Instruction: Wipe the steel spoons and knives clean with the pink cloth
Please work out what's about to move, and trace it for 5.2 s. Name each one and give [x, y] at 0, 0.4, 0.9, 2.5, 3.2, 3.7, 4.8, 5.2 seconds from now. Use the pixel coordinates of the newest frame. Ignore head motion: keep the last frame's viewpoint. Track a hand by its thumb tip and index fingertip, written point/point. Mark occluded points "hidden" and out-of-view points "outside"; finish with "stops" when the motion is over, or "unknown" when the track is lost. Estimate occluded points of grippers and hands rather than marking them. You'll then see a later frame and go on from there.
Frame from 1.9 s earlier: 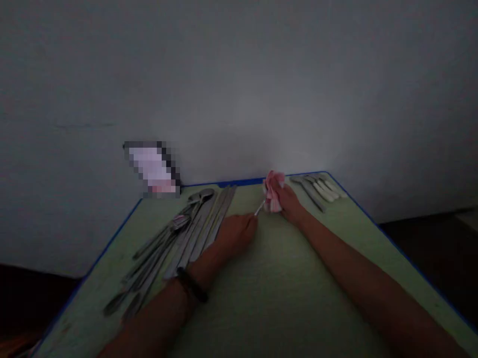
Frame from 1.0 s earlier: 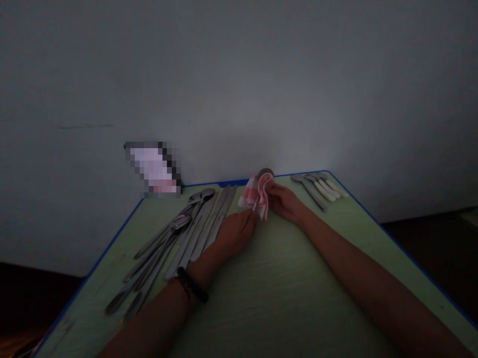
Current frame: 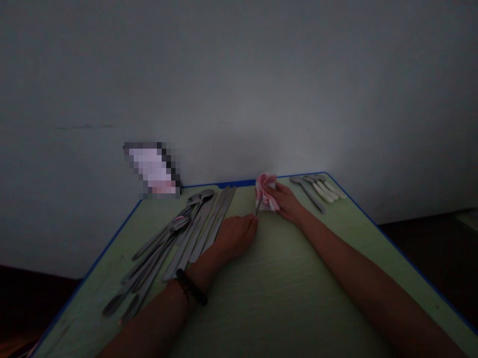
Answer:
left hand: [257, 220]/[253, 229] [256, 217]/[253, 226] [255, 222]/[249, 239] [256, 219]/[252, 231] stops

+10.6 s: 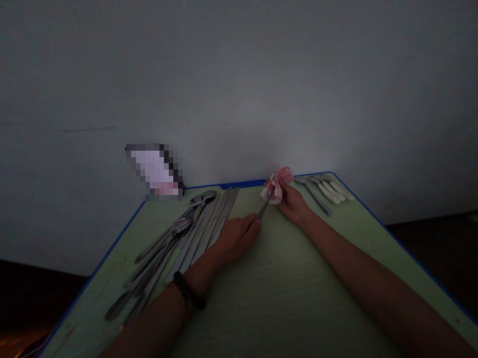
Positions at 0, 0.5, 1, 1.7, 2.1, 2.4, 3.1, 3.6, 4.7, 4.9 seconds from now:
pink and white cloth: [276, 186] [275, 190] [265, 195] [271, 194] [264, 199] [273, 189] [273, 192] [264, 196] [266, 192] [267, 192]
steel spoon: [264, 208] [260, 212] [256, 215] [258, 217] [256, 222] [261, 215] [260, 221] [255, 220] [259, 211] [260, 217]
left hand: [260, 222]/[256, 234] [257, 221]/[250, 241] [261, 224]/[257, 239] [253, 230]/[249, 251] [256, 233]/[249, 252] [257, 235]/[252, 253] [253, 244]/[247, 259] [255, 241]/[251, 252] [255, 235]/[250, 253] [258, 237]/[252, 254]
right hand: [276, 179]/[272, 179] [273, 187]/[273, 179] [263, 192]/[257, 195] [279, 178]/[264, 182] [264, 192]/[260, 190] [276, 177]/[267, 179] [271, 182]/[267, 186] [264, 185]/[255, 195] [276, 181]/[265, 179] [270, 182]/[264, 182]

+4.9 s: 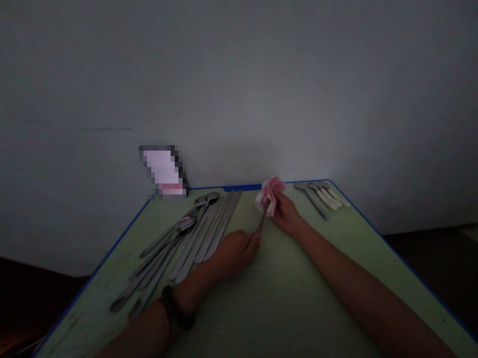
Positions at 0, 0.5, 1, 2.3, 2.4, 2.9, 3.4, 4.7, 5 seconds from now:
left hand: [260, 237]/[253, 255] [263, 240]/[254, 255] [262, 246]/[250, 261] [260, 239]/[249, 257] [259, 239]/[249, 256] [258, 228]/[253, 251] [258, 230]/[253, 248] [258, 231]/[259, 245] [260, 231]/[259, 247]
right hand: [273, 186]/[267, 186] [269, 189]/[268, 191] [271, 188]/[268, 191] [279, 183]/[273, 189] [278, 185]/[272, 191] [269, 190]/[263, 196] [273, 186]/[269, 192] [272, 188]/[266, 195] [271, 188]/[265, 195]

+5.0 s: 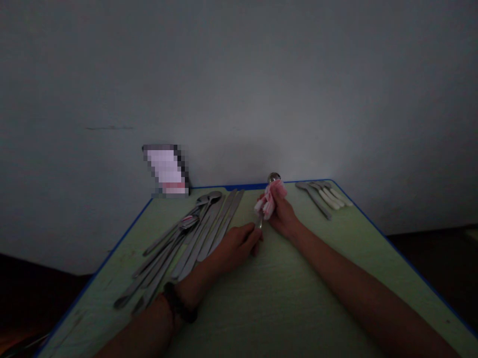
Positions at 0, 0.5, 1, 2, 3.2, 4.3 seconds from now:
pink and white cloth: [270, 199] [270, 198] [268, 199] [268, 200] [266, 201] [262, 223]
steel spoon: [263, 215] [262, 215] [262, 214] [261, 215] [260, 214] [245, 212]
left hand: [262, 230]/[261, 245] [262, 231]/[258, 248] [263, 231]/[256, 250] [263, 232]/[257, 249] [262, 234]/[254, 248] [231, 199]/[233, 191]
right hand: [273, 187]/[266, 194] [272, 187]/[266, 194] [271, 187]/[265, 195] [269, 188]/[263, 196] [267, 189]/[262, 196] [250, 219]/[253, 224]

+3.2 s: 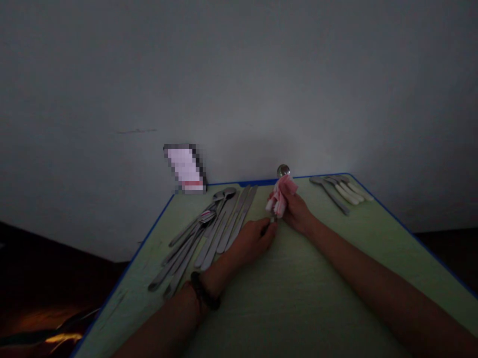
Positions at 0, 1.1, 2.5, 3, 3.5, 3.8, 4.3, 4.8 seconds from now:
pink and white cloth: [281, 196] [277, 217] [281, 215] [282, 215] [282, 212] [283, 199] [284, 204] [277, 205]
steel spoon: [275, 209] [260, 207] [267, 206] [268, 208] [266, 210] [274, 203] [275, 210] [270, 207]
left hand: [278, 228]/[270, 241] [247, 194]/[248, 187] [262, 198]/[254, 194] [262, 203]/[259, 204] [258, 200]/[255, 197] [256, 200]/[252, 193] [267, 210]/[258, 195] [264, 208]/[253, 196]
right hand: [282, 184]/[277, 191] [265, 213]/[268, 218] [269, 208]/[273, 216] [270, 212]/[272, 217] [268, 213]/[269, 215] [277, 207]/[275, 197] [276, 212]/[273, 207] [280, 210]/[272, 199]

